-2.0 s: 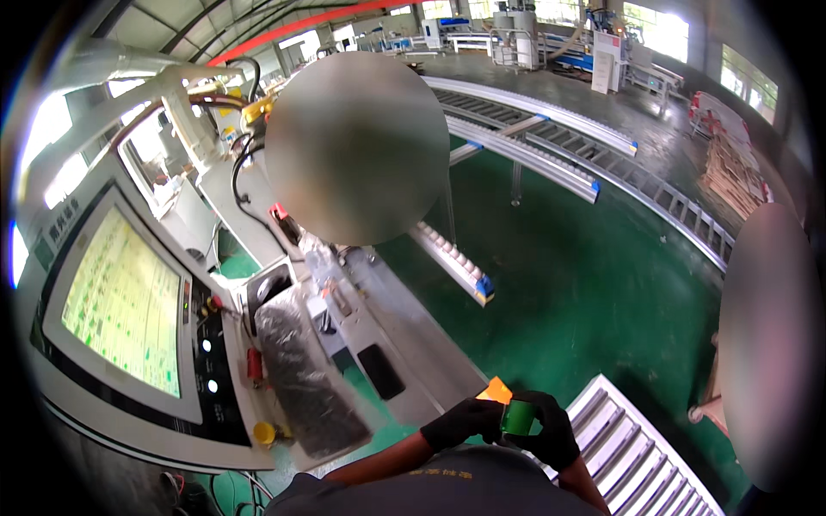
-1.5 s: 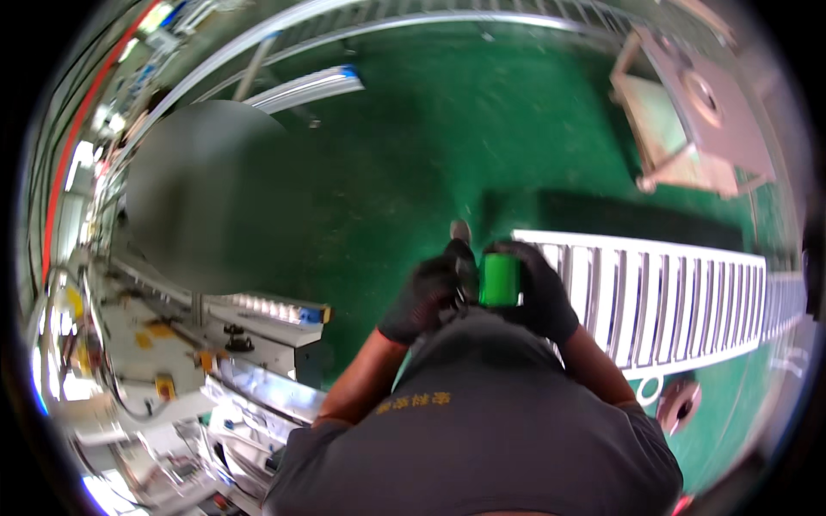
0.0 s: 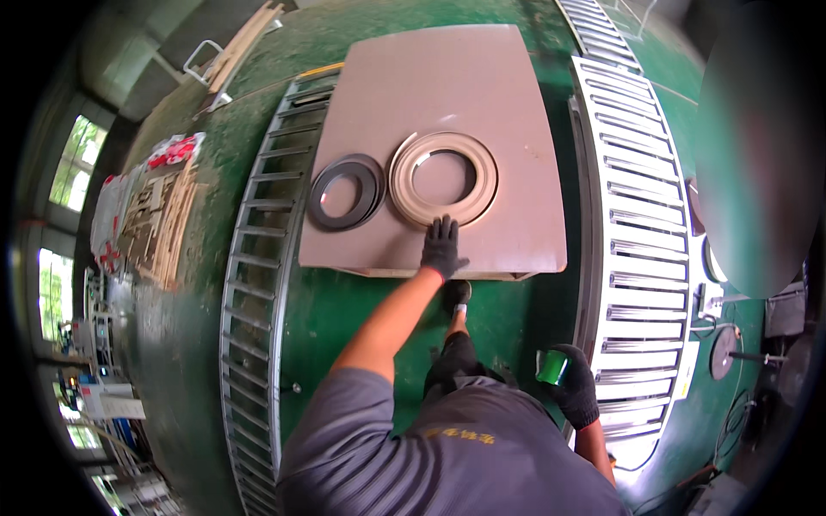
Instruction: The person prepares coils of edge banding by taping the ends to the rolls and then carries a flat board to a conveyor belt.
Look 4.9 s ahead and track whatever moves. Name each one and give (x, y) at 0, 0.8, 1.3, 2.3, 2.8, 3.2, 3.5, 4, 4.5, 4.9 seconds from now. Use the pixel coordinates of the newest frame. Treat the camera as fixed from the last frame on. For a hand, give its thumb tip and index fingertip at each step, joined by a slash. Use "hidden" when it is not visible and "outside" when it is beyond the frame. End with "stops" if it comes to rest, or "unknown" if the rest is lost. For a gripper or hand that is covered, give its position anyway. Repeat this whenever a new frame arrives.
green stretch film roll: (552, 368) (557, 241) (520, 190) (452, 153) (445, 165) (473, 160) (446, 154) (500, 178) (537, 255) (525, 246)
large beige edge banding coil: (443, 178) (474, 159) (476, 136) (455, 152) (469, 170) (464, 167) (460, 160) (461, 152) (494, 154) (496, 162)
left hand: (466, 262)/(456, 223) (457, 249)/(472, 219) (494, 249)/(497, 218) (510, 246)/(509, 226) (518, 243)/(518, 225) (518, 249)/(520, 226) (514, 244)/(513, 222) (481, 245)/(493, 215) (488, 251)/(494, 234) (486, 249)/(481, 245)
right hand: (541, 386)/(558, 350) (547, 249)/(555, 235) (517, 197)/(523, 174) (450, 162)/(453, 143) (441, 177)/(439, 158) (470, 169)/(471, 145) (448, 160)/(446, 140) (502, 168)/(498, 166) (522, 260)/(544, 249) (511, 253)/(535, 243)

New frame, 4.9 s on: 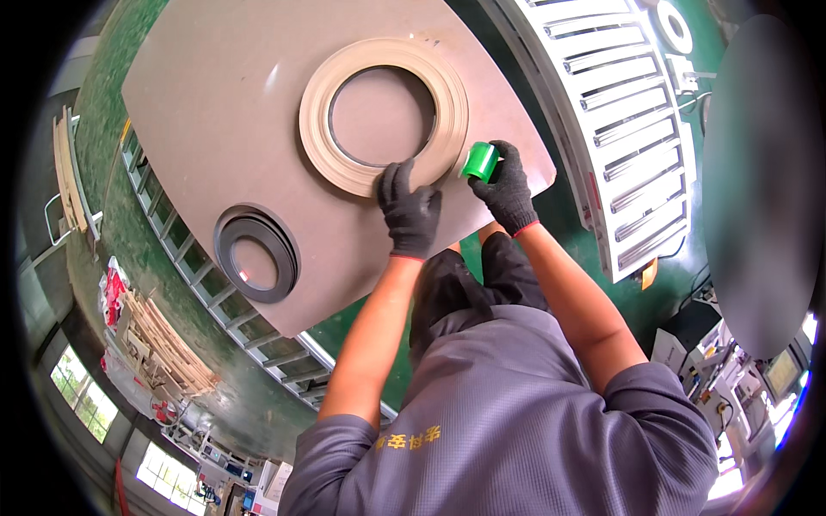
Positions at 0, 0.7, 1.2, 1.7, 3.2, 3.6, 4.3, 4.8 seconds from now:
green stretch film roll: (481, 161) (457, 172) (452, 173) (478, 189) (537, 227) (407, 159) (511, 188) (518, 193)
large beige edge banding coil: (383, 117) (384, 121) (383, 122) (383, 121) (396, 130) (418, 155) (404, 139) (404, 139)
left hand: (437, 192)/(429, 192) (427, 168)/(420, 155) (428, 187)/(425, 151) (435, 184)/(422, 151) (458, 188)/(435, 166) (449, 208)/(419, 173) (514, 195)/(497, 159) (490, 213)/(490, 179)
right hand: (470, 181)/(491, 148) (442, 188)/(469, 159) (444, 190)/(463, 160) (468, 202)/(487, 171) (526, 236)/(530, 201) (405, 182)/(413, 134) (504, 205)/(523, 160) (509, 188)/(501, 178)

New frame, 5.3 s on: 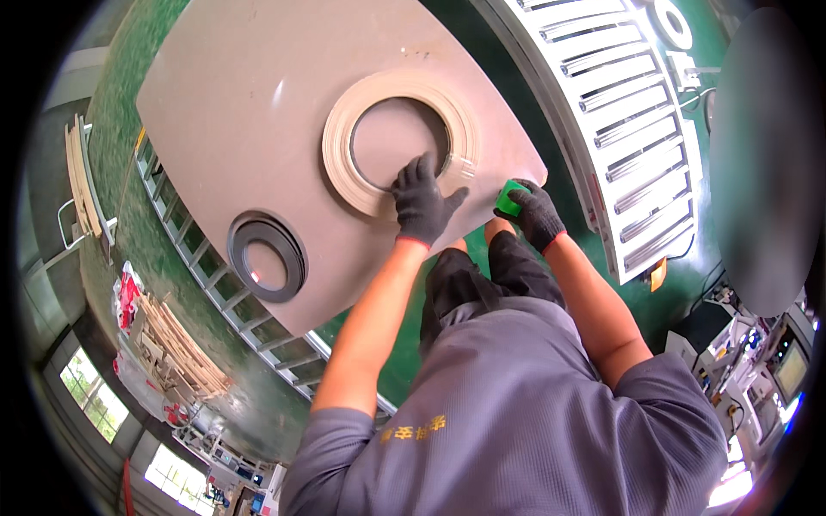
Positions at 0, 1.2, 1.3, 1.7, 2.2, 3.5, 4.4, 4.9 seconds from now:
green stretch film roll: (511, 199) (490, 197) (499, 202) (524, 210) (421, 195) (452, 310) (466, 250) (451, 218)
large beige edge banding coil: (400, 144) (400, 157) (402, 155) (416, 161) (412, 185) (409, 168) (316, 80) (316, 80)
small dark gray edge banding coil: (267, 257) (267, 257) (267, 257) (267, 257) (267, 257) (267, 257) (302, 232) (301, 217)
left hand: (458, 196)/(437, 163) (483, 225)/(473, 183) (468, 224)/(454, 179) (471, 226)/(451, 190) (435, 197)/(433, 176) (474, 217)/(469, 183) (372, 219)/(345, 201) (402, 204)/(385, 182)
right hand: (510, 190)/(503, 184) (477, 201)/(478, 181) (485, 201)/(488, 183) (508, 210)/(508, 191) (433, 198)/(426, 170) (486, 255)/(457, 229) (470, 241)/(457, 230) (451, 208)/(444, 198)

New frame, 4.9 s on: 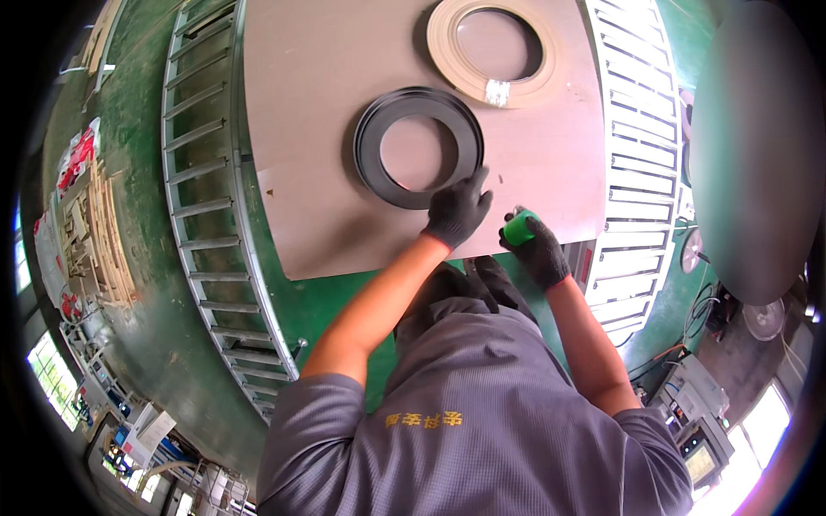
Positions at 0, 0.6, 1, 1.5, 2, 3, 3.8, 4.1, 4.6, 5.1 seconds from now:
green stretch film roll: (519, 228) (548, 250) (528, 237) (517, 231) (484, 194) (485, 219) (449, 174) (510, 234) (484, 207) (456, 179)
small dark gray edge banding coil: (418, 148) (423, 154) (415, 159) (416, 158) (447, 159) (444, 160) (444, 173) stops
left hand: (482, 195)/(477, 168) (482, 167)/(477, 166) (427, 219)/(423, 223) (419, 207)/(421, 201) (461, 214)/(466, 201) (462, 215)/(463, 189) (468, 221)/(457, 202) (470, 215)/(458, 188) (478, 212)/(470, 187) (469, 190)/(466, 174)
right hand: (530, 220)/(517, 209) (561, 246)/(548, 232) (541, 237)/(529, 221) (518, 234)/(514, 215) (474, 204)/(495, 177) (479, 227)/(492, 199) (445, 190)/(466, 168) (499, 247)/(520, 225) (463, 205)/(471, 183) (479, 193)/(487, 172)

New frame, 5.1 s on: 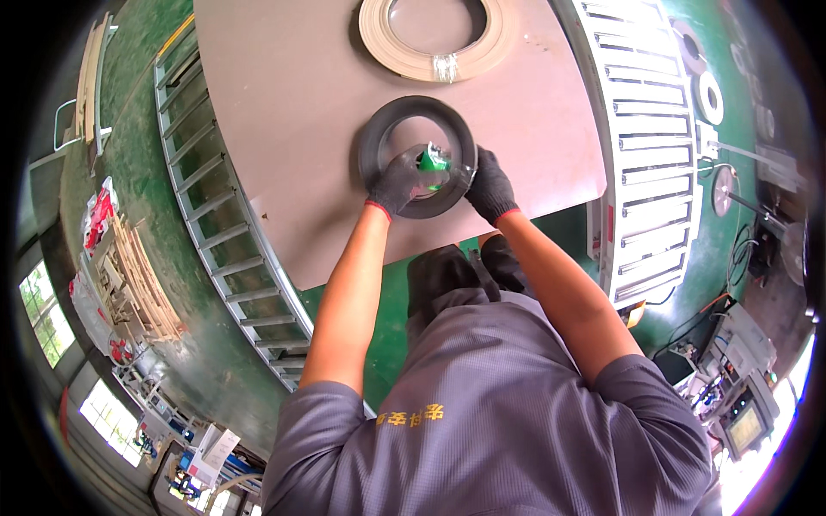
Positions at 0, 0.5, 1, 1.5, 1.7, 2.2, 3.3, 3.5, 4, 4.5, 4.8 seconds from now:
green stretch film roll: (432, 165) (447, 198) (450, 177) (428, 171) (436, 175) (426, 176) (466, 208) (465, 211) (470, 214) (478, 214) (467, 215)
small dark gray edge banding coil: (418, 156) (404, 161) (424, 151) (418, 159) (416, 154) (422, 169) (415, 165) (415, 166) (414, 165) (399, 156) (391, 155)
left hand: (447, 174)/(443, 157) (422, 212)/(424, 187) (452, 212)/(443, 186) (439, 184)/(435, 163) (446, 190)/(431, 161) (442, 183)/(426, 161) (425, 202)/(428, 196) (414, 211)/(415, 203) (436, 224)/(432, 201) (418, 214)/(414, 191) (408, 214)/(408, 191)
right hand: (465, 172)/(469, 149) (449, 212)/(456, 178) (452, 199)/(457, 171) (480, 175)/(485, 158) (485, 130)/(495, 119) (474, 198)/(482, 201) (460, 209)/(467, 191) (457, 215)/(466, 193) (470, 221)/(480, 203) (474, 221)/(484, 201) (456, 168)/(470, 160)

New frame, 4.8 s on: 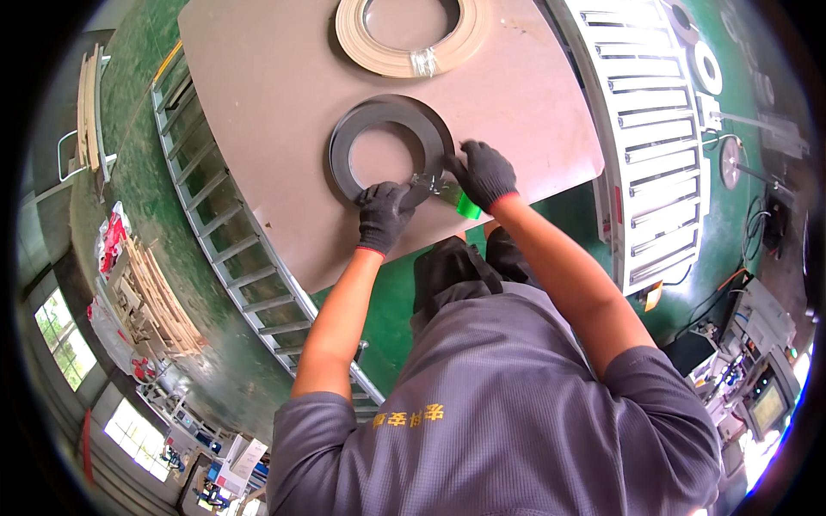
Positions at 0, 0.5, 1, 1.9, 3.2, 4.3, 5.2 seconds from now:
green stretch film roll: (470, 206) (470, 206) (470, 206) (462, 223) (459, 212) (438, 201) (439, 171)
small dark gray edge banding coil: (388, 154) (388, 159) (385, 158) (385, 161) (394, 153) (389, 155) (406, 166)
left hand: (409, 210)/(407, 188) (411, 211)/(406, 188) (440, 142)/(406, 108) (448, 166)/(422, 117) (427, 202)/(414, 178) (423, 203)/(412, 176) (450, 203)/(442, 194)
right hand: (451, 160)/(465, 152) (443, 178)/(451, 180) (440, 169)/(453, 176) (458, 222)/(457, 194) (449, 218)/(443, 199) (431, 199)/(431, 169) (431, 188)/(435, 150)

